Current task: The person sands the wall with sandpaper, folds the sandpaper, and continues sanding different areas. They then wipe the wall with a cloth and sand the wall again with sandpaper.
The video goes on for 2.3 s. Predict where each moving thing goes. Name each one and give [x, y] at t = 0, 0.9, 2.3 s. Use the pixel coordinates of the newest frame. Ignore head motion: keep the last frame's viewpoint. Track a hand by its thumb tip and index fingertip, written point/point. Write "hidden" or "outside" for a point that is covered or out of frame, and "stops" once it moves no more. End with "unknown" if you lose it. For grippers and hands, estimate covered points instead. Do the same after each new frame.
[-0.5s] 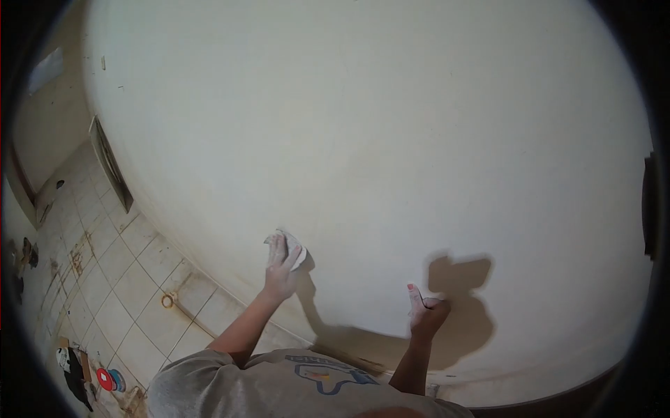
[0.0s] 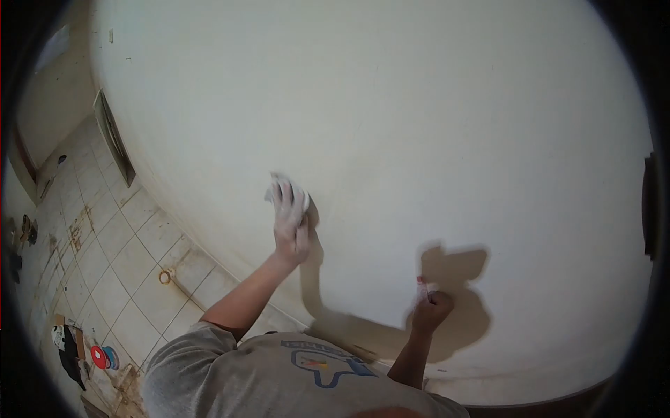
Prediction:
folded white sandpaper: [288, 194] [284, 231] [274, 216]
left hand: [298, 222]/[300, 193] [289, 243]/[295, 223] [284, 231]/[283, 209]

